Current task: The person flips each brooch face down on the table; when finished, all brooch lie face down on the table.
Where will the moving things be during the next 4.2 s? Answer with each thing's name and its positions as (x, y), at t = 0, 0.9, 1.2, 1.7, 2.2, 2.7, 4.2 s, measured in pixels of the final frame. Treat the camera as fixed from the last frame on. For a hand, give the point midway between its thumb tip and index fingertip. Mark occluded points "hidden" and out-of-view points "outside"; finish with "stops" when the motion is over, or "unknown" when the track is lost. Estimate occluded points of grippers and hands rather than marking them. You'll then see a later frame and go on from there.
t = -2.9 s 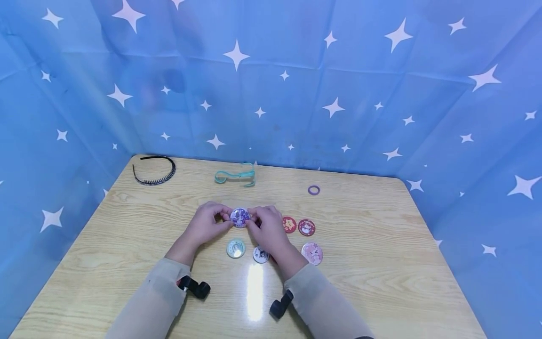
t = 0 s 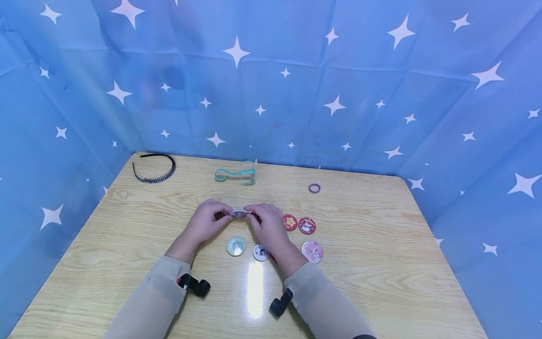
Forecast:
left hand: (238, 216) (242, 215) (243, 216) (243, 218) (243, 220) (243, 221) (258, 217)
right hand: (252, 212) (251, 216) (250, 217) (249, 219) (249, 220) (249, 221) (275, 217)

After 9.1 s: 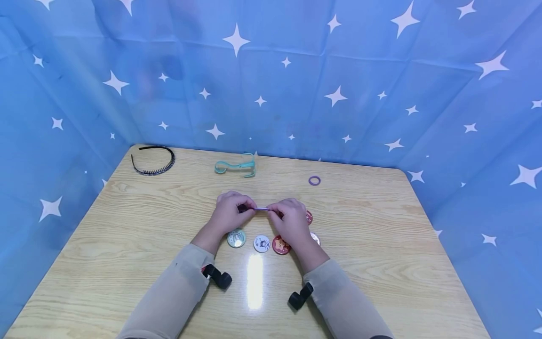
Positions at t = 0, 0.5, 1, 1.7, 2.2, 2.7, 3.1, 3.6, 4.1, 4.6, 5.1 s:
left hand: (262, 211) (264, 213) (264, 216) (263, 214) (263, 214) (263, 213) (276, 213) (293, 211) stops
right hand: (274, 210) (274, 211) (274, 213) (275, 214) (284, 211) (298, 214) stops

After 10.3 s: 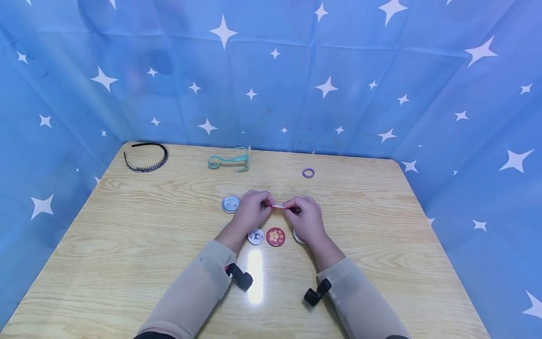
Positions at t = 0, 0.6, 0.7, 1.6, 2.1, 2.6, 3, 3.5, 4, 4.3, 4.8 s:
left hand: (279, 208) (285, 210) (285, 211) (283, 216) (286, 212) (298, 209) (305, 209) stops
right hand: (290, 209) (290, 210) (291, 211) (299, 203) (312, 206) (307, 211) stops

